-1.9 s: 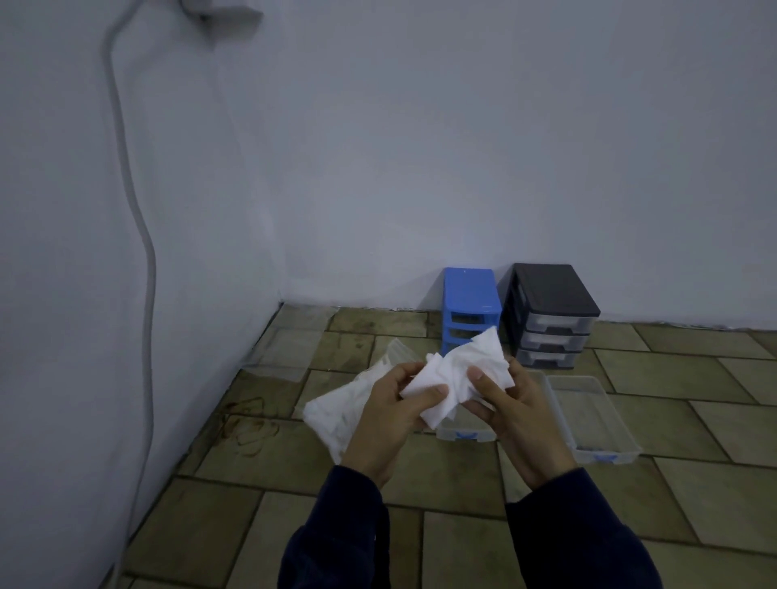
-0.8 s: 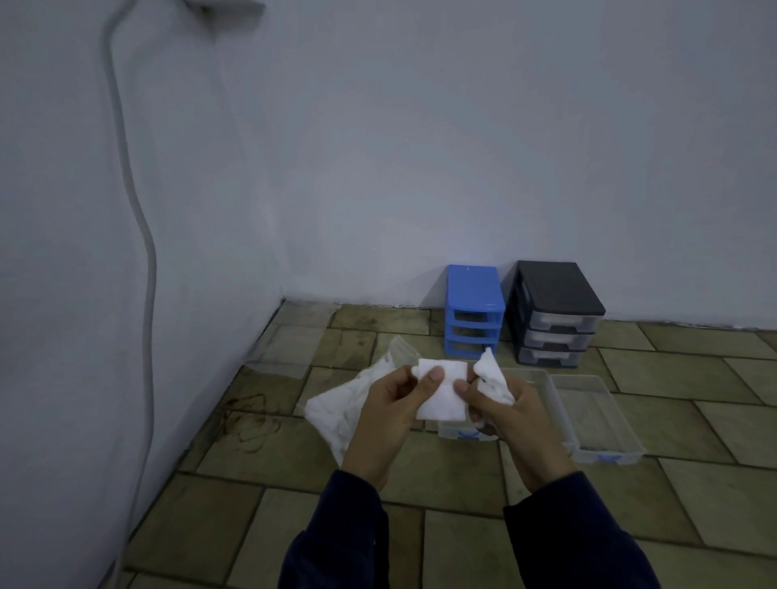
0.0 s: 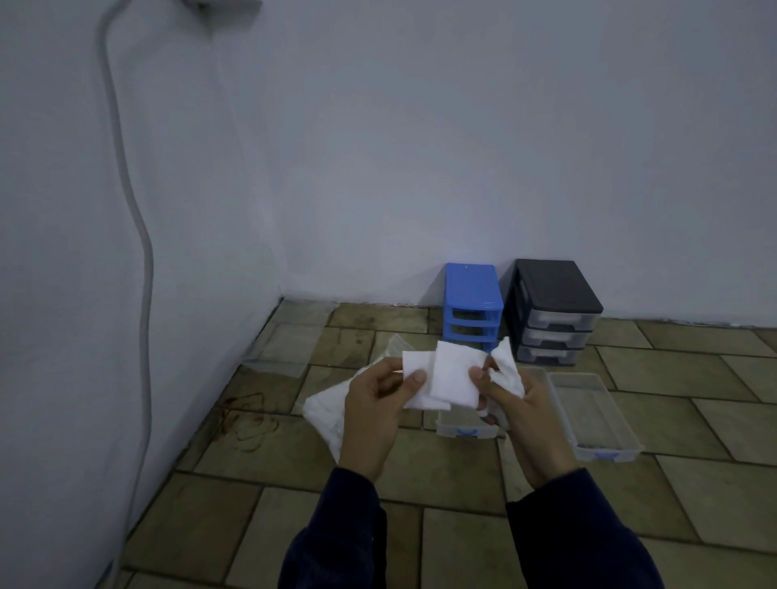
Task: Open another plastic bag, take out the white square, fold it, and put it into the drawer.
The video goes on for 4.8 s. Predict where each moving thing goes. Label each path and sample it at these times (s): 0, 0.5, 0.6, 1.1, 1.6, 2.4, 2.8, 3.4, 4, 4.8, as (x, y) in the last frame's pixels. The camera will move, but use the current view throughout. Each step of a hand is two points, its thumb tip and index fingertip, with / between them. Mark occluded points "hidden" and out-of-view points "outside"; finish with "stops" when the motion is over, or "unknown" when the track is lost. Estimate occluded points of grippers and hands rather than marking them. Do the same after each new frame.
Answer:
stack of white cotton squares: (442, 376) (440, 383) (441, 383) (429, 384) (427, 398) (431, 390) (421, 384) (430, 381) (427, 380) (403, 384)
left hand: (421, 371)/(426, 362) (421, 374)/(434, 361) (422, 373)/(438, 365) (420, 374)/(424, 359) (420, 360)/(440, 374) (426, 383)/(431, 389) (408, 383)/(434, 362) (406, 385)/(426, 366) (416, 379)/(422, 355) (391, 382)/(416, 378)
right hand: (471, 369)/(469, 378) (454, 377)/(460, 391) (453, 378)/(463, 393) (465, 370)/(470, 364) (437, 386)/(455, 382) (442, 383)/(448, 370) (454, 376)/(466, 384) (432, 398)/(429, 370) (418, 401)/(423, 371) (474, 371)/(460, 364)

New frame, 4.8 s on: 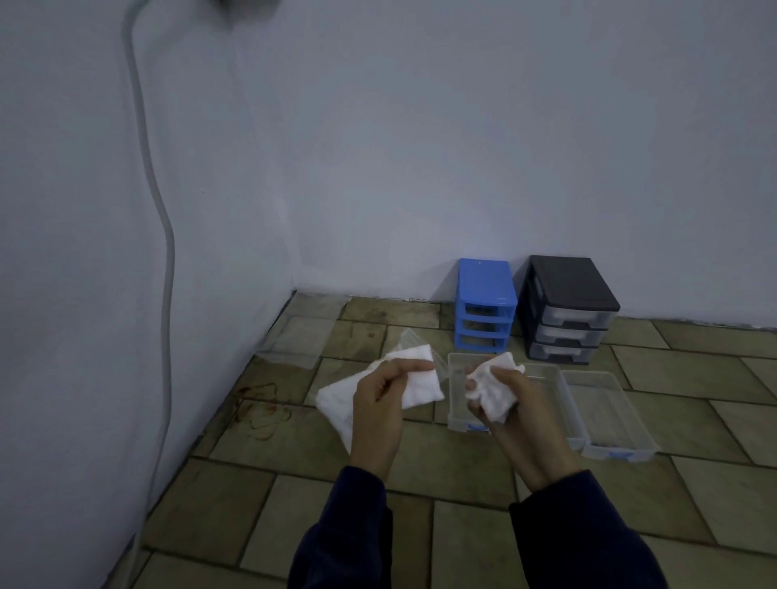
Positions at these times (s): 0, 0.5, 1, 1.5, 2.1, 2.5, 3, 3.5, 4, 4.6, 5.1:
stack of white cotton squares: (416, 376) (439, 378) (459, 393) (445, 381) (446, 383) (430, 378) (450, 377) (454, 382) (453, 382) (446, 381) (439, 380)
left hand: (405, 375)/(430, 371) (479, 384)/(470, 354) (472, 389)/(462, 386) (437, 371)/(437, 380) (440, 374)/(440, 378) (417, 369)/(429, 379) (431, 368)/(448, 375) (437, 385)/(447, 373) (453, 375)/(460, 381) (437, 372)/(448, 378) (425, 381)/(410, 353)
right hand: (489, 365)/(474, 358) (467, 363)/(451, 369) (478, 371)/(439, 353) (463, 380)/(463, 390) (462, 383)/(461, 388) (498, 368)/(493, 364) (472, 367)/(475, 384) (465, 374)/(468, 383) (462, 375)/(468, 372) (453, 387)/(451, 386) (442, 395)/(446, 397)

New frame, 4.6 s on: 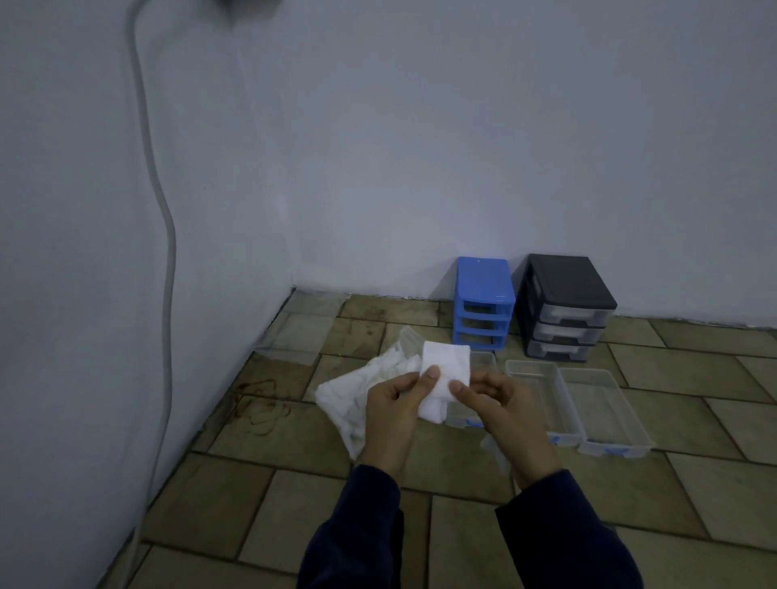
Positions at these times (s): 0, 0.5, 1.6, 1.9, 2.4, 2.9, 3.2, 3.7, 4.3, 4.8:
stack of white cotton squares: (444, 376) (437, 376) (427, 380) (421, 393) (456, 392) (450, 386) (451, 381) (446, 382) (378, 379) (368, 393)
clear plastic bag of cotton squares: (354, 391) (354, 391) (354, 391) (354, 391) (354, 391) (354, 391) (354, 391) (354, 391) (375, 372) (381, 375)
left hand: (436, 367)/(446, 373) (423, 377)/(409, 349) (426, 373)/(405, 344) (412, 391)/(420, 393) (451, 382)/(453, 383) (438, 383)/(446, 363) (434, 395)/(423, 370) (435, 378)/(444, 356) (368, 375)/(359, 349) (357, 389)/(354, 361)
right hand: (451, 383)/(450, 381) (440, 390)/(444, 392) (441, 386)/(447, 377) (488, 407)/(499, 360) (460, 383)/(470, 358) (456, 381)/(470, 370) (451, 386)/(454, 364) (446, 392)/(448, 364) (453, 377)/(450, 355) (429, 370)/(432, 379)

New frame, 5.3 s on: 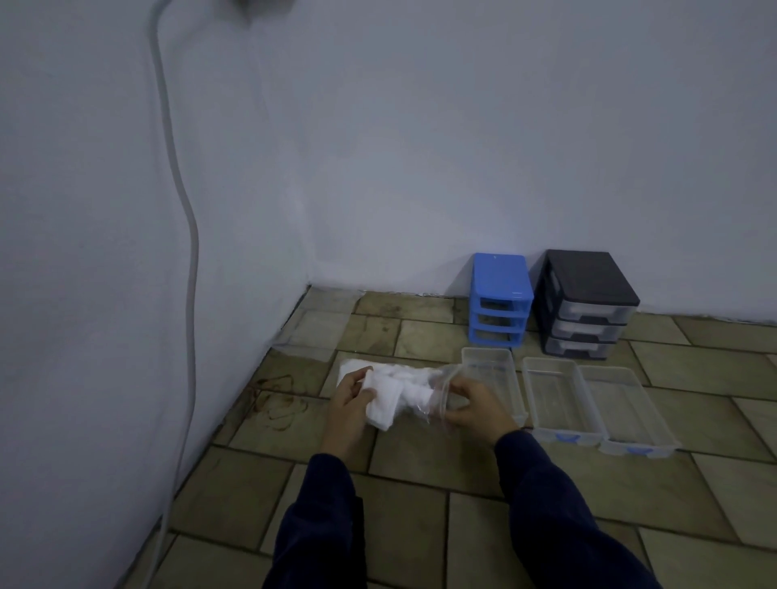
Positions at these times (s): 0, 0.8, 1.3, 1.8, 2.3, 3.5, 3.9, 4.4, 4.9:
stack of white cotton squares: (382, 400) (385, 404) (386, 405) (397, 402) (420, 385) (432, 389) (432, 391) (434, 389) (418, 383)
clear plastic bag of cotton squares: (404, 387) (401, 393) (400, 392) (403, 389) (364, 392) stops
white cotton square: hidden hidden (432, 407) (480, 377) (478, 354) (441, 365) (441, 370) (441, 366) (445, 359)
left hand: (370, 391)/(371, 367) (374, 399)/(373, 373) (375, 400)/(375, 373) (387, 394)/(378, 366) (411, 378)/(404, 353) (422, 364)/(433, 363) (418, 368)/(431, 367) (415, 368)/(427, 366) (401, 365)/(413, 363)
right hand: (426, 410)/(429, 380) (421, 422)/(422, 403) (434, 402)/(431, 405) (484, 381)/(489, 369) (483, 359)/(478, 353) (448, 364)/(459, 354) (450, 368)/(459, 372) (453, 362)/(458, 368) (458, 355)/(463, 357)

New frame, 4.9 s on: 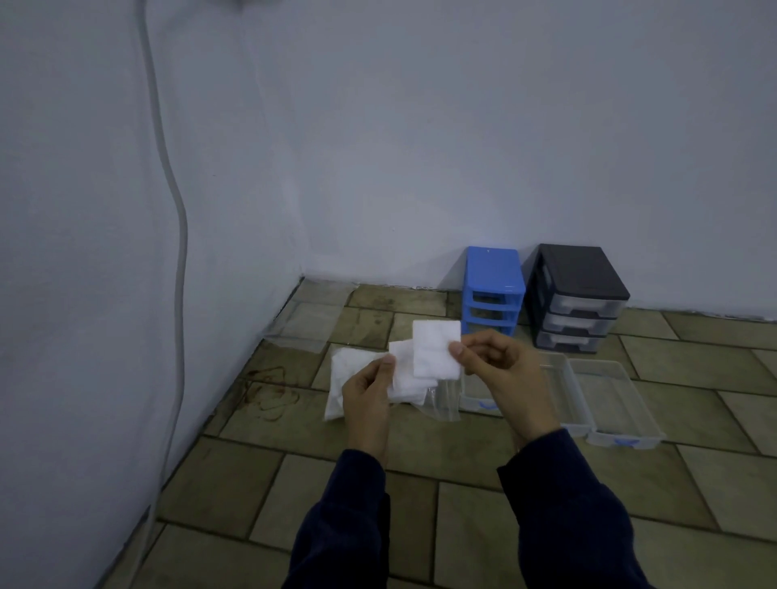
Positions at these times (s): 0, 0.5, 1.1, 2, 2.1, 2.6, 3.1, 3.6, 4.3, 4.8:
stack of white cotton squares: (409, 374) (422, 386) (412, 373) (415, 367) (415, 366) (427, 357) (424, 366) (439, 354) (474, 360) (485, 383)
white cotton square: (436, 350) (429, 364) (454, 350) hidden hidden hidden hidden hidden hidden hidden
left hand: (393, 356)/(405, 354) (408, 363)/(419, 357) (407, 373)/(399, 337) (409, 360)/(407, 345) (405, 363)/(407, 343) (421, 352)/(408, 329) (408, 351)/(415, 334) (430, 350)/(420, 333) (467, 361)/(464, 337) (467, 374)/(473, 354)
right hand: (449, 346)/(453, 347) (440, 359)/(446, 364) (468, 347)/(479, 346) (419, 375)/(436, 360) (420, 379)/(438, 360) (429, 373)/(436, 352) (422, 385)/(428, 360) (439, 359)/(435, 335) (474, 361)/(484, 344) (502, 372)/(511, 370)

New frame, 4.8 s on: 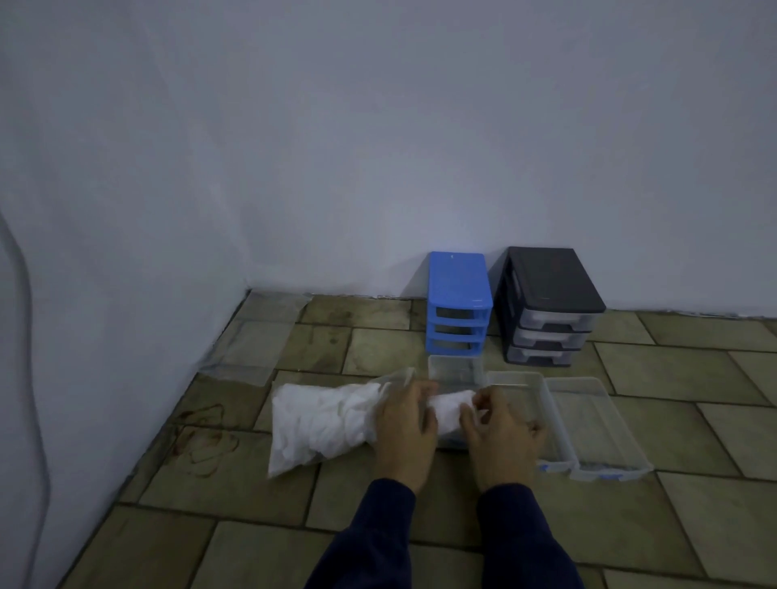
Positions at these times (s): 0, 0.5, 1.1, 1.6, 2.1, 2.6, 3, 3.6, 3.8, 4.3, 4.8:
clear plastic bag of cotton squares: (330, 419) (330, 419) (355, 415) (351, 414) (342, 421) (345, 432) stops
crumpled bunch of white cotton squares: hidden hidden hidden hidden hidden hidden (382, 424) (380, 428) (378, 431) (392, 426) (429, 412)
left hand: (430, 406)/(436, 382) (405, 394)/(427, 375) (340, 399)/(357, 380) (347, 404)/(350, 411) (326, 420)/(326, 416) (353, 430)/(340, 438) (383, 462)/(363, 421) (382, 445)/(368, 423) (378, 453)/(368, 425) (382, 444)/(370, 424) (378, 435)/(356, 404)
right hand: (469, 401)/(479, 397) (437, 432)/(433, 419) (422, 415)/(407, 400) (405, 425)/(387, 400) (380, 437)/(378, 399) (380, 434)/(381, 410) (391, 429)/(392, 397) (378, 438)/(388, 405) (379, 426)/(380, 411) (389, 432)/(400, 410) (434, 414)/(431, 398)

